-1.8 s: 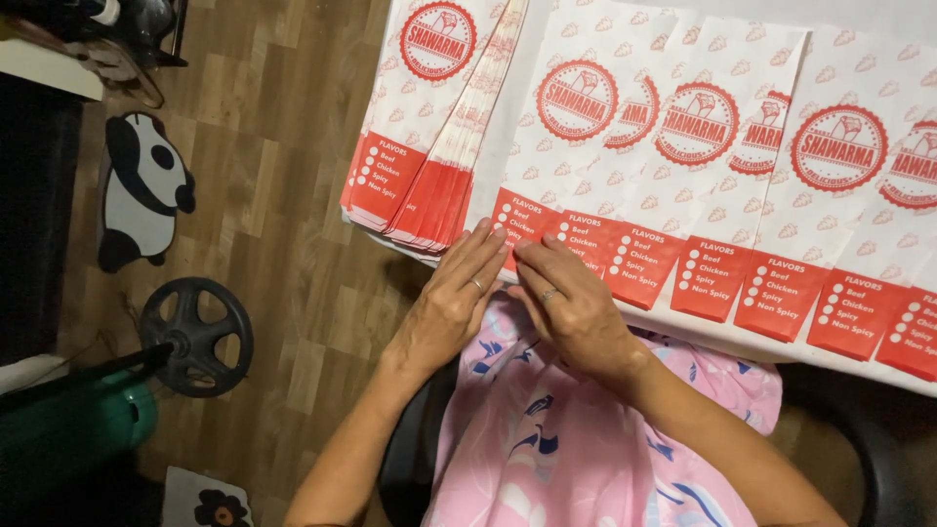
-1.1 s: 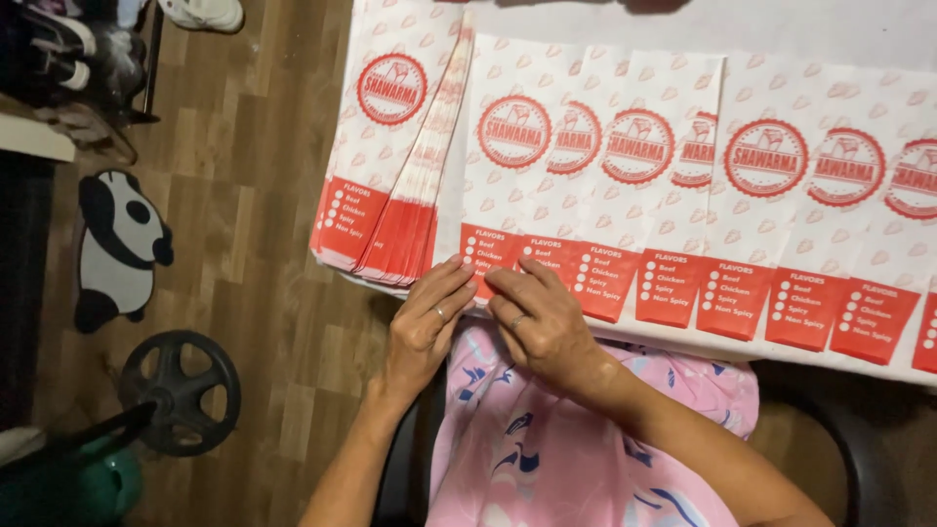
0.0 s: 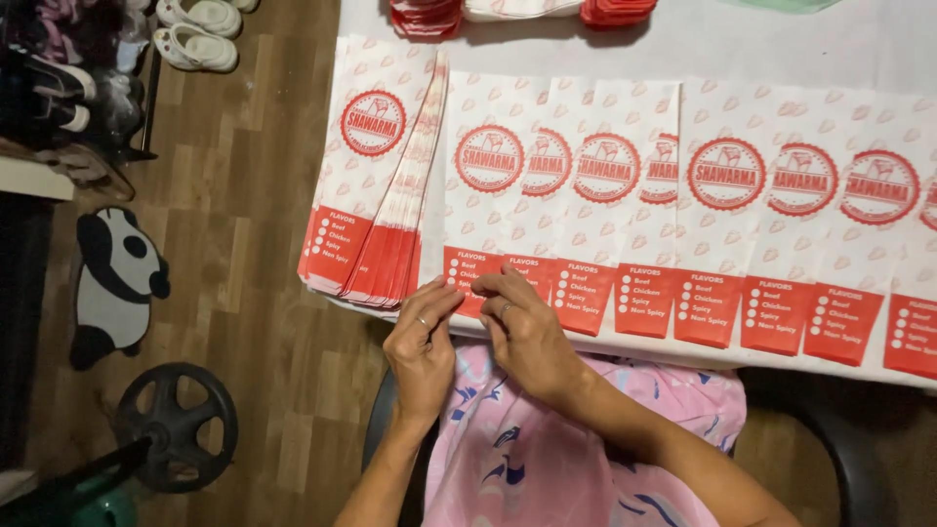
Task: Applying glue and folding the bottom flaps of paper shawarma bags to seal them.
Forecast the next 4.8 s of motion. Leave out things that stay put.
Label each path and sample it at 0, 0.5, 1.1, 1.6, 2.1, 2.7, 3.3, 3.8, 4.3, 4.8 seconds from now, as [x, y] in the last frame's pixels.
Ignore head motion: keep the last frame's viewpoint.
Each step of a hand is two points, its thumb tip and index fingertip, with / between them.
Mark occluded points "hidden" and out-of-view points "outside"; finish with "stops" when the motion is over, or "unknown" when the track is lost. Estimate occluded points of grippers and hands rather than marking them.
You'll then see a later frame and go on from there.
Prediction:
left hand: [448, 304]/[462, 294] [443, 305]/[467, 289] [503, 324]/[547, 300] outside [913, 365]/[902, 353] [895, 373]/[910, 348] outside/[928, 353] [921, 341]/[935, 342] [887, 340]/[923, 347] [851, 333]/[855, 339]
right hand: [479, 312]/[482, 313] [497, 305]/[488, 311] [872, 263]/[896, 239] outside outside outside outside outside outside outside

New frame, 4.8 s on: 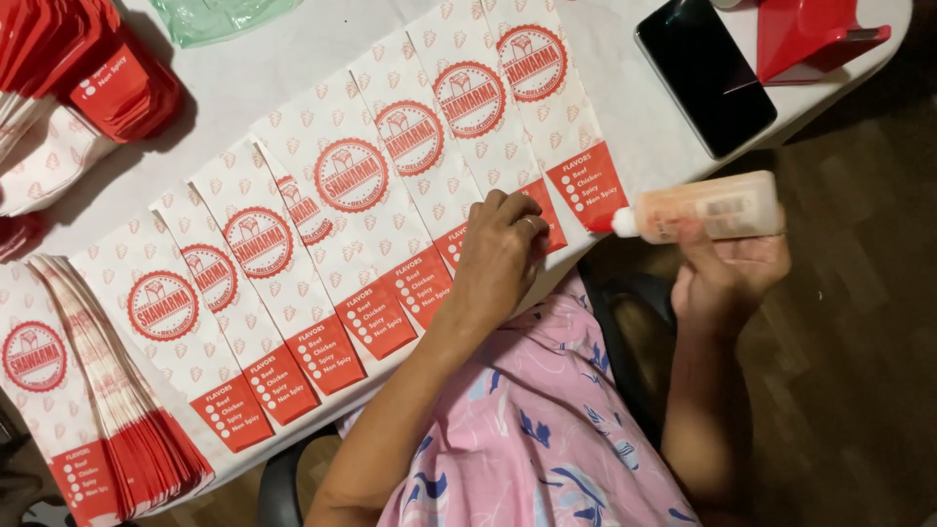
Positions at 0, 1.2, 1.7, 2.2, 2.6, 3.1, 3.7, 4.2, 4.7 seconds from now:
glue bottle with red nozzle: [698, 209] [599, 242] [652, 239] [554, 263] [580, 257] [539, 276] [509, 292] [466, 303] [473, 305]
left hand: [539, 233]/[544, 236] [531, 237]/[542, 234] [511, 242]/[512, 237] [490, 302]/[482, 272] [490, 286]/[480, 269] [455, 286]/[478, 268] [427, 308]/[425, 312] [436, 339]/[427, 309] [410, 314]/[420, 307]
right hand: [680, 219]/[733, 202] [578, 252]/[623, 230] [649, 243]/[689, 224] [556, 271]/[585, 243] [579, 258]/[611, 243] [541, 276]/[572, 250] [519, 289]/[551, 251] [489, 307]/[505, 279] [486, 304]/[505, 290]

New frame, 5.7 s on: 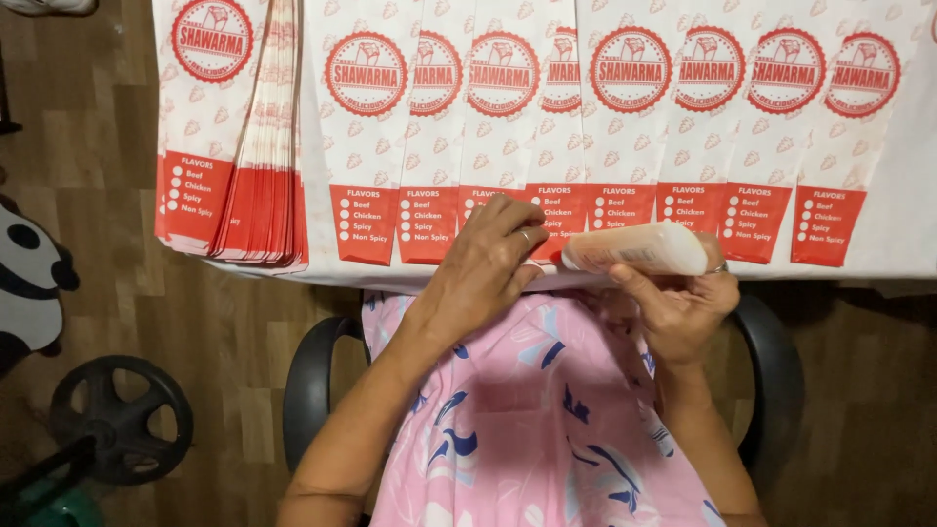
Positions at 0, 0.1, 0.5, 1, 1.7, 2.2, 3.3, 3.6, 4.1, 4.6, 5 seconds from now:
glue bottle with red nozzle: [634, 249] [611, 249] [682, 251] [653, 247] [562, 245] [602, 243] [553, 238] [489, 240] [529, 229] [468, 241] [505, 232]
left hand: [540, 272]/[543, 241] [539, 274]/[542, 239] [548, 250]/[543, 239] [523, 238]/[543, 241] [476, 277]/[483, 240] [480, 258]/[481, 241] [407, 239]/[405, 239] [409, 276]/[406, 246] [415, 262]/[407, 244] [381, 250]/[407, 249] [333, 240]/[328, 242]
right hand: [627, 267]/[661, 249] [607, 266]/[640, 247] [672, 262]/[715, 246] [649, 260]/[667, 253] [560, 262]/[597, 240] [600, 258]/[642, 233] [545, 248]/[586, 232] [500, 259]/[526, 231] [543, 249]/[572, 223] [480, 260]/[508, 229] [499, 242]/[538, 222]

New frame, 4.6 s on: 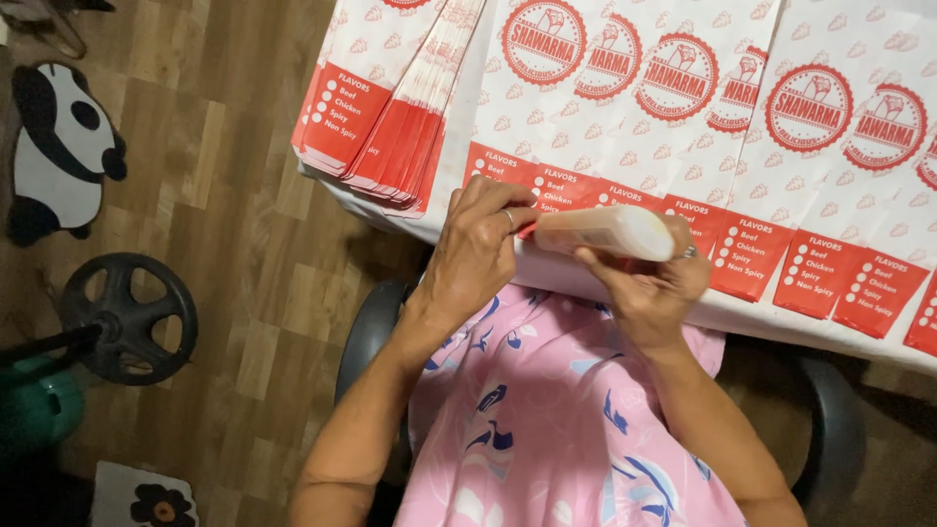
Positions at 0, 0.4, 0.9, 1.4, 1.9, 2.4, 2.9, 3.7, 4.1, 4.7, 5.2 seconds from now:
glue bottle with red nozzle: [602, 233] [651, 234] [520, 196] [582, 212] [521, 209] [894, 275] outside outside outside stops
left hand: [511, 218]/[536, 225] [475, 195]/[471, 196] [459, 236]/[472, 200] [470, 221]/[471, 198] [450, 211]/[472, 201] [491, 232]/[507, 211] [803, 241]/[832, 228] outside outside outside outside/[931, 340]
right hand: [599, 256]/[642, 232] [633, 243]/[681, 233] [517, 219]/[552, 195] [589, 234]/[628, 214] [522, 227]/[557, 202] [865, 286]/[874, 275] outside outside outside outside outside

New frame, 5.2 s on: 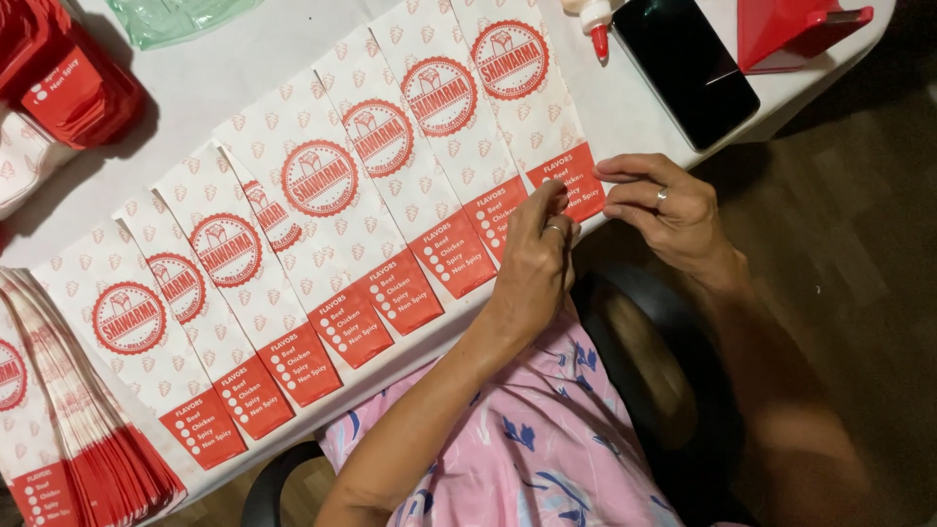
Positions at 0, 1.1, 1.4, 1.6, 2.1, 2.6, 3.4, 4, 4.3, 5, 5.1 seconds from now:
left hand: [577, 223]/[570, 226] [574, 216]/[561, 204] [564, 219]/[560, 210] [559, 220]/[563, 211] [505, 263]/[506, 247] [518, 267]/[512, 260] [519, 258]/[508, 253] [534, 252]/[509, 249] [518, 258]/[510, 250] [458, 313]/[447, 288] [460, 308]/[451, 290]
right hand: [600, 207]/[602, 202] [597, 186]/[612, 172] [566, 207]/[610, 168] [589, 190]/[614, 166] [574, 202]/[566, 171] [536, 260]/[528, 241] [532, 241]/[549, 239] [532, 227]/[533, 220] [531, 225]/[534, 217] [474, 300]/[461, 280] [480, 297]/[471, 281]

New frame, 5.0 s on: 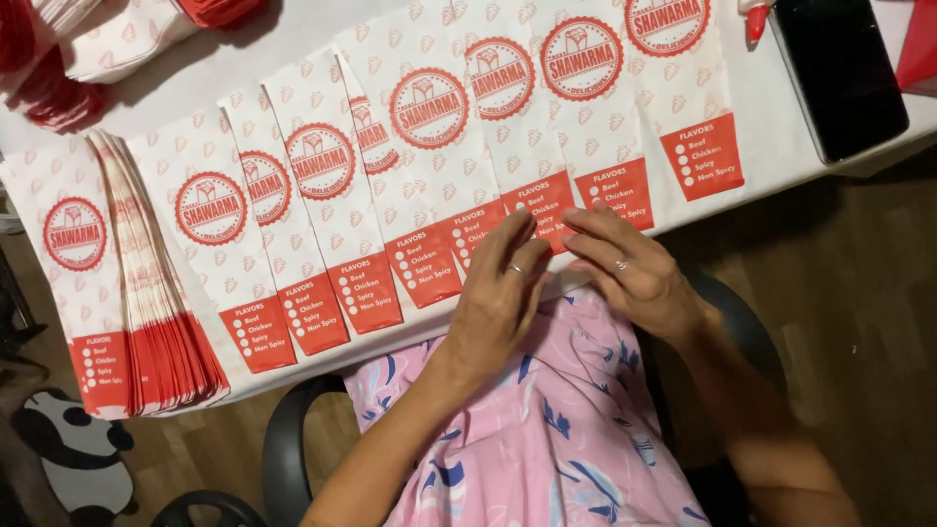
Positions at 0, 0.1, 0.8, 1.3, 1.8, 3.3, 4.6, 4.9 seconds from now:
left hand: [551, 270]/[545, 243] [552, 266]/[546, 246] [548, 259]/[544, 266] [550, 259]/[539, 262] [560, 249]/[544, 241] [481, 294]/[477, 290] [477, 279]/[474, 267] [476, 280]/[480, 270]
right hand: [566, 262]/[559, 239] [574, 261]/[569, 242] [581, 248]/[581, 248] [560, 232]/[576, 220] [582, 227]/[577, 221] [516, 278]/[513, 275] [509, 257]/[509, 248] [515, 252]/[511, 246]

